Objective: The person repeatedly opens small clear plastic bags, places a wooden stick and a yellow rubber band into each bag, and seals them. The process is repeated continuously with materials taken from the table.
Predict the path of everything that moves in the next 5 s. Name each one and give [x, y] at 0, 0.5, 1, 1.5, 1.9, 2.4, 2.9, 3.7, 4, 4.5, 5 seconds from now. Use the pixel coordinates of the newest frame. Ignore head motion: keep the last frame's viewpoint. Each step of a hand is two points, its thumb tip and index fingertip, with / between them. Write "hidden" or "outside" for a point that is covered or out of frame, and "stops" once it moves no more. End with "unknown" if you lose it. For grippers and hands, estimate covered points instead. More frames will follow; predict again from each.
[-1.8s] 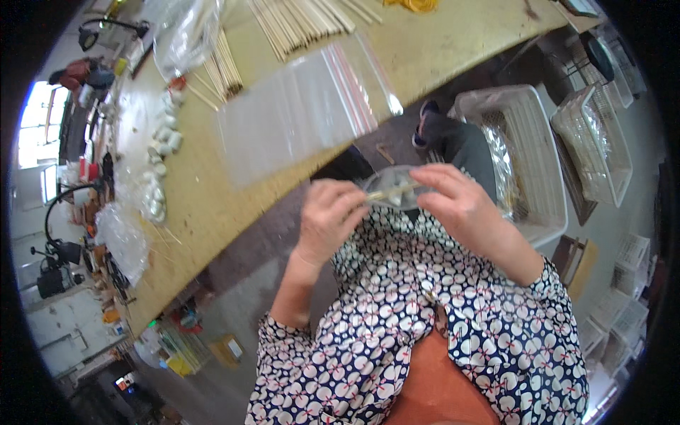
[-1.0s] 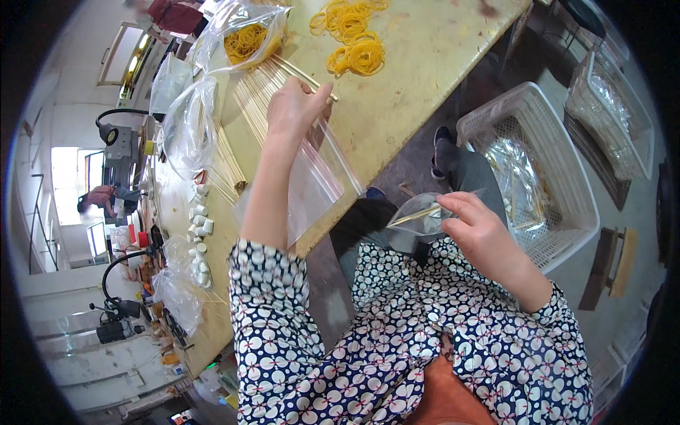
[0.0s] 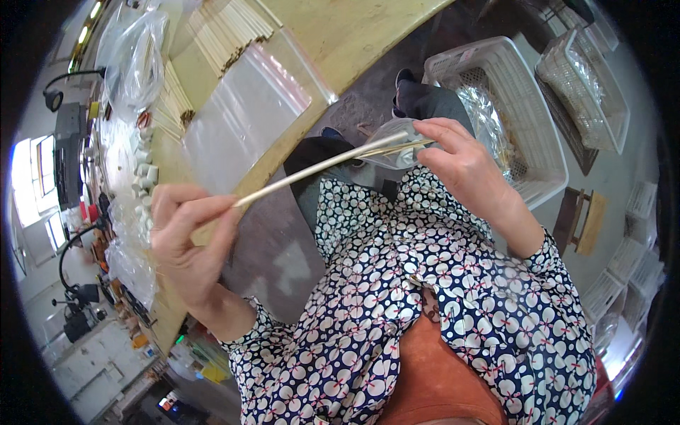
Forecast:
clear zip bag: [393, 147] [372, 169] [379, 163] [385, 162] [389, 167] [388, 170] [387, 173] [382, 178] stops
thick wooden stick: [319, 168] [370, 172] [373, 166] [378, 165] [380, 172] [379, 175] [378, 178] [375, 185] stops
small bunch of yellow rubber bands: hidden hidden outside outside outside outside [348, 87] [327, 92] [270, 9] outside outside
left hand: [231, 207]/[225, 196] [337, 166]/[334, 157] outside outside outside outside [338, 92]/[359, 84] [322, 98]/[343, 97] [271, 11]/[288, 13] outside outside
right hand: [435, 164]/[431, 156] [410, 188]/[406, 176] [417, 184]/[416, 173] stops

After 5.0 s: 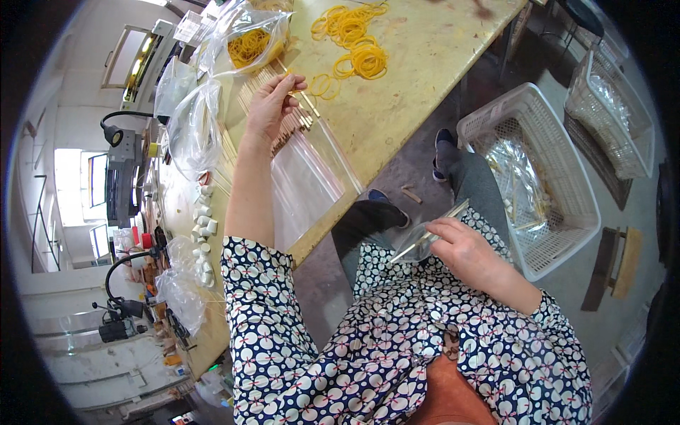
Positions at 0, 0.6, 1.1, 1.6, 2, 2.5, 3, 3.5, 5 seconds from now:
clear zip bag: [418, 242] [414, 238] [411, 234] [408, 244] [410, 240] [386, 253] [390, 248] [380, 252] [385, 251]
thick wooden stick: [411, 248] [407, 243] [417, 238] [425, 235] [432, 232] [387, 261] [387, 255] [377, 255] [381, 253]
small bunch of yellow rubber bands: [291, 79] [291, 85] [417, 237] [410, 241] [404, 244] [397, 247] stops
left hand: [291, 76]/[300, 76] [294, 93]/[305, 91] [410, 244]/[412, 238] [378, 268]/[376, 264] [377, 266]/[375, 265] [391, 270]/[371, 241] [368, 268]/[369, 258] [358, 268]/[356, 258] [373, 270]/[365, 255]
right hand: [442, 254]/[439, 245] [443, 248]/[440, 242] [438, 251]/[435, 245] [403, 283]/[399, 270] [398, 281]/[398, 271] [419, 260]/[415, 253] [417, 259]/[412, 254] [414, 261]/[408, 256] [420, 258]/[412, 253]

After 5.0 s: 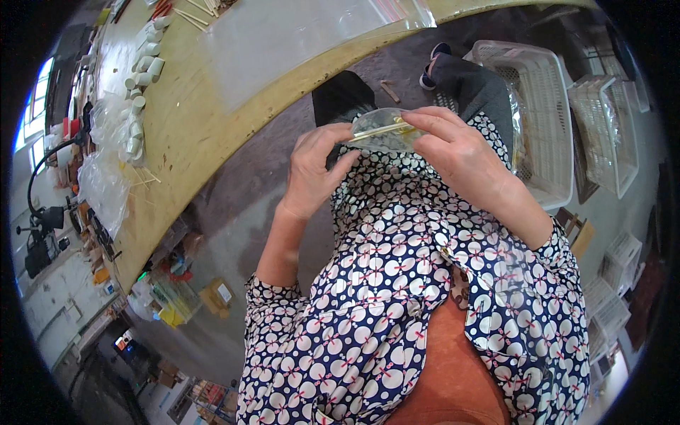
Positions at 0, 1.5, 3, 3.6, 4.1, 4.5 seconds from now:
clear zip bag: [382, 131] [425, 128] [544, 131] hidden hidden hidden
clear zip bag: [292, 37] [292, 37] [273, 34] [265, 38] [372, 119] [409, 110]
left hand: [355, 154]/[350, 132] [407, 121]/[409, 110] [314, 20]/[286, 27] [287, 33]/[278, 39] [401, 143]/[396, 129] [396, 127]/[394, 128]
right hand: [431, 151]/[423, 141] [440, 111]/[434, 103] [587, 147]/[584, 140] [481, 104]/[477, 104] [424, 143]/[423, 156] [412, 137]/[416, 155]

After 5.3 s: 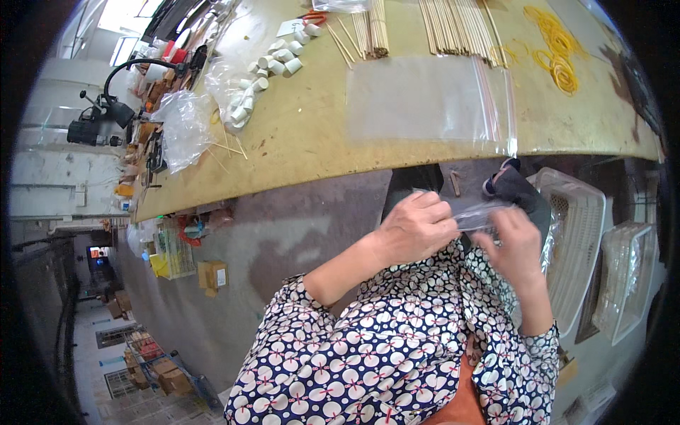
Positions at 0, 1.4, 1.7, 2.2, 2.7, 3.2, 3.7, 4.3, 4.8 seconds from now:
clear zip bag: [473, 216] [477, 200] [485, 208] [490, 216] [495, 221] [493, 210] [491, 216] [497, 221] [502, 211]
small white plastic caps: hidden [468, 201] [478, 219] [483, 224] [491, 223] [491, 210] hidden hidden [500, 222]
short thin wooden stick: [340, 47] [340, 47] [341, 51] [341, 57] [349, 48] [464, 207] hidden hidden hidden
long thin wooden sticks: hidden hidden hidden hidden hidden hidden hidden [389, 11] [423, 36]
left hand: [451, 235]/[445, 232] [452, 210]/[469, 196] [386, 61]/[378, 60] [340, 41]/[334, 50] [325, 35]/[325, 36] [467, 156]/[464, 144] [414, 18]/[397, 24] [402, 9]/[396, 13] [429, 44]/[431, 40]
right hand: [473, 242]/[486, 218] [475, 229]/[478, 220] [491, 240]/[494, 236] [495, 248]/[497, 245] [501, 247]/[502, 239] [504, 243]/[506, 234] [495, 242]/[499, 239] [502, 248]/[505, 246] [508, 241]/[511, 238]

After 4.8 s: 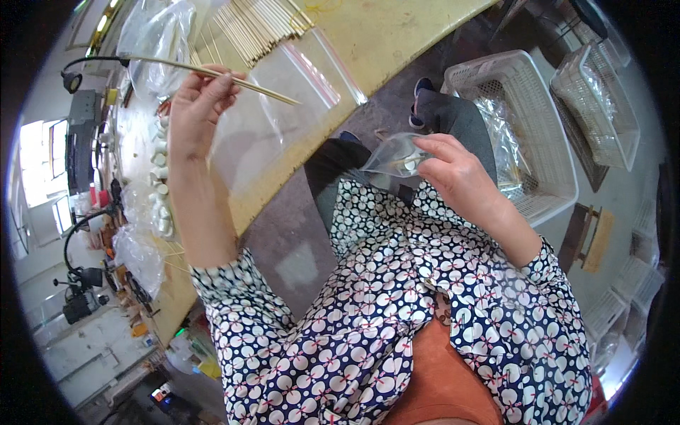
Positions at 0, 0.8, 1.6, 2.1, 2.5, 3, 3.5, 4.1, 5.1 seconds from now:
clear zip bag: [396, 157] [393, 180] [374, 183] [398, 172] [393, 173] [396, 174] [391, 169] [386, 178] [382, 180]
small white plastic caps: [407, 165] hidden [387, 186] [400, 175] [409, 167] [410, 166] [411, 165] hidden [395, 179]
long thin wooden sticks: [218, 76] [337, 188] [370, 189] [388, 177] [385, 177] [387, 177] [386, 171] [377, 190] hidden
thick wooden stick: hidden hidden hidden hidden hidden [244, 36] [259, 92] [373, 180] [374, 187]
left hand: [226, 79]/[228, 72] [295, 201]/[290, 193] [351, 207]/[343, 201] [281, 61]/[278, 61] [250, 19]/[235, 34] [243, 17]/[240, 23] [239, 105]/[245, 97] [344, 192]/[343, 185] [353, 203]/[351, 198]
right hand: [429, 175]/[430, 171] [424, 185]/[420, 179] [418, 198]/[410, 188] [425, 189]/[418, 181] [425, 189]/[420, 181] [425, 190]/[420, 182] [431, 181]/[424, 173] [422, 184]/[414, 176] [423, 191]/[417, 184]

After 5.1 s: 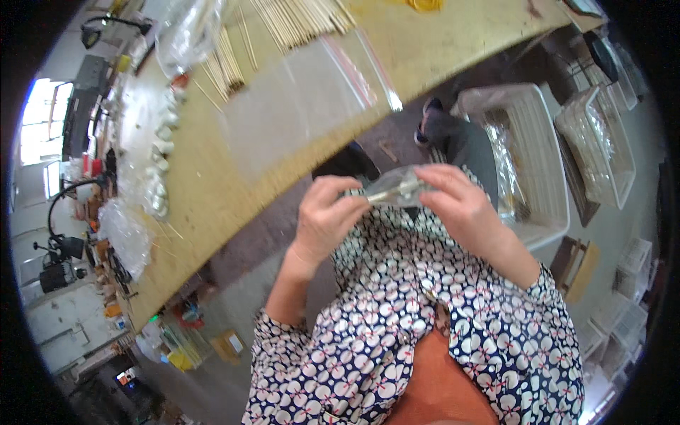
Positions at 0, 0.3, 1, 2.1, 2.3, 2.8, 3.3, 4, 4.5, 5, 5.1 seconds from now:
clear zip bag: [395, 188] [406, 178] [408, 182] [408, 181] [415, 180] [419, 179] [423, 182] [428, 190] [404, 190] [408, 200] [407, 198]
small white plastic caps: [408, 188] [415, 178] hidden hidden [430, 175] [434, 175] [434, 178] [420, 185] [408, 190] hidden hidden
thick wooden stick: [387, 193] [396, 183] [398, 187] [399, 186] [403, 184] [409, 183] [412, 186] [402, 190] [394, 194] [395, 209] [391, 212]
small bunch of yellow rubber bands: outside outside outside [356, 3] [356, 1] [349, 3] [338, 5] [434, 185] [411, 192] hidden hidden
left hand: [362, 206]/[361, 201] [343, 112]/[346, 104] [340, 5]/[334, 1] [327, 15]/[322, 8] [329, 13]/[316, 13] [317, 11]/[309, 13] [311, 13]/[315, 8] [416, 189]/[423, 174] [369, 206]/[365, 174] [367, 194]/[365, 197] [359, 194]/[360, 199]
right hand: [434, 204]/[430, 196] [436, 198]/[432, 189] [435, 202]/[432, 192] [439, 201]/[435, 189] [443, 197]/[441, 187] [449, 197]/[449, 188] [449, 199]/[449, 190] [446, 212]/[443, 203] [437, 210]/[434, 201] [447, 182]/[444, 177] [453, 178]/[448, 172]

